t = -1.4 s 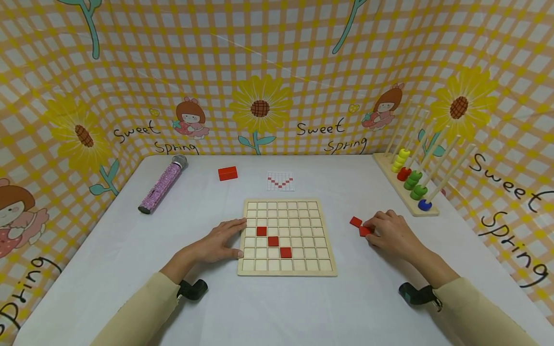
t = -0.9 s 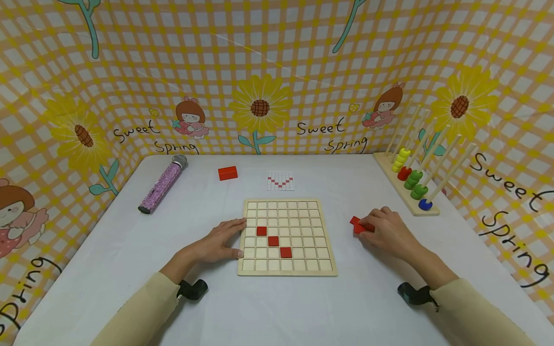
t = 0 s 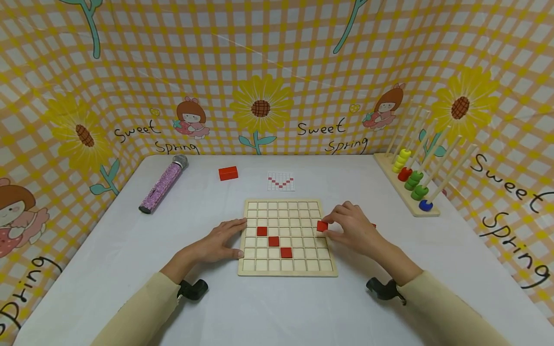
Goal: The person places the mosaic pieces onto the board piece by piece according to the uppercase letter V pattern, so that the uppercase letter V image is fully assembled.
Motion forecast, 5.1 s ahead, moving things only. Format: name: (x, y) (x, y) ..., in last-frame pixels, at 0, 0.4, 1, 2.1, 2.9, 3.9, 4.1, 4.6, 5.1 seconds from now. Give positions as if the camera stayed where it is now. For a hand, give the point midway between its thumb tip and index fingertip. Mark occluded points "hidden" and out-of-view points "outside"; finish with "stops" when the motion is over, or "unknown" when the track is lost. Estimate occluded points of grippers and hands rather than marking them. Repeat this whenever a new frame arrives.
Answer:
red square mosaic tile: (322, 226) (305, 227) (284, 227) (264, 218) (256, 217) (254, 219) stops
right hand: (338, 227) (320, 228) (300, 228) (280, 219) (272, 218) (270, 220) stops

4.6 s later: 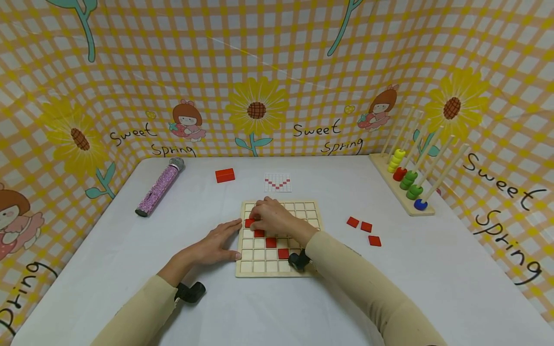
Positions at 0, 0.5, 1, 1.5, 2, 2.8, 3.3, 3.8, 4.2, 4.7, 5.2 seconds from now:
right hand: (266, 223) (266, 224) (267, 223) (267, 222) (264, 217) (270, 213) (279, 215) (294, 220) (309, 223) (332, 226) (356, 228)

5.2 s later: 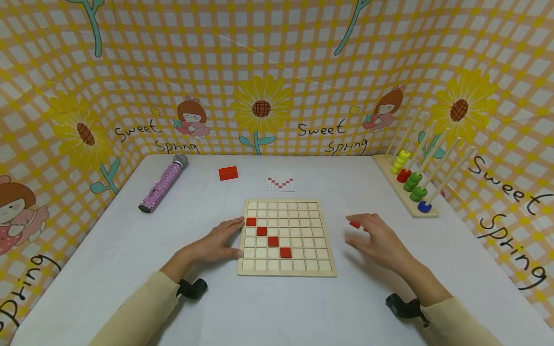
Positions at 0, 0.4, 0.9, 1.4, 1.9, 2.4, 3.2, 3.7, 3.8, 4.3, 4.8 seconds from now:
red square mosaic tile: (378, 242) (378, 242) (378, 242) (378, 242) (377, 242) (378, 242) (377, 242) (373, 239) (371, 238) (361, 235) (350, 232)
right hand: (359, 229) (374, 231) (385, 235) (388, 241) (391, 242) (392, 242) (392, 243) (389, 240) (388, 240) (378, 237) (366, 235)

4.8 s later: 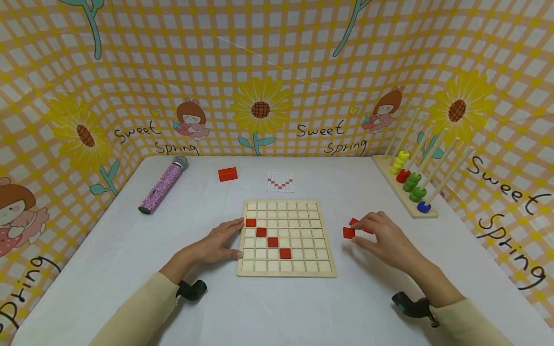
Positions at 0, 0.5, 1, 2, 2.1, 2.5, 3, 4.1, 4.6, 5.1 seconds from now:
red square mosaic tile: (349, 233) (338, 232) (325, 233) (305, 236) (303, 237) (298, 238) (296, 241) stops
right hand: (365, 235) (354, 234) (343, 234) (322, 237) (320, 238) (315, 239) stops

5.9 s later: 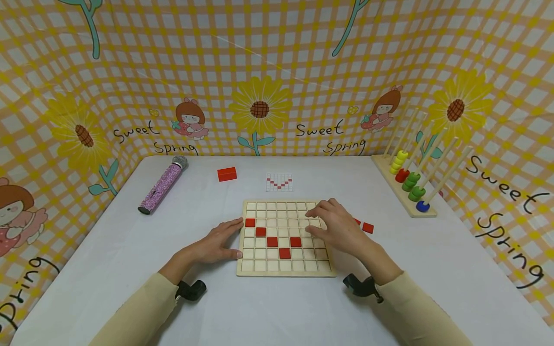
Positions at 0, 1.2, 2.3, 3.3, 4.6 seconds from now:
right hand: (321, 223) (355, 207) (383, 218) (384, 224) (382, 228)

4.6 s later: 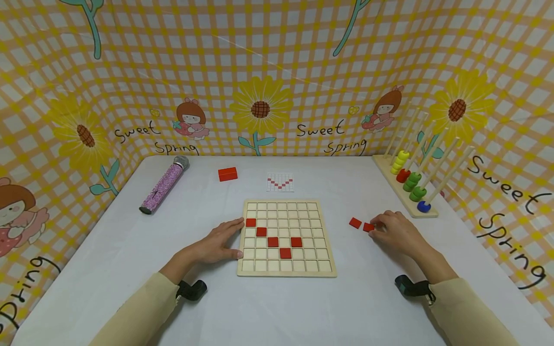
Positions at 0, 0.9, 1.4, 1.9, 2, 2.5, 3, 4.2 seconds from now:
red square mosaic tile: (369, 228) (369, 228) (368, 227) (367, 226) (366, 226) (362, 225) (355, 224) (338, 225)
right hand: (383, 229) (383, 229) (383, 229) (382, 228) (382, 228) (377, 226) (372, 226) (354, 227)

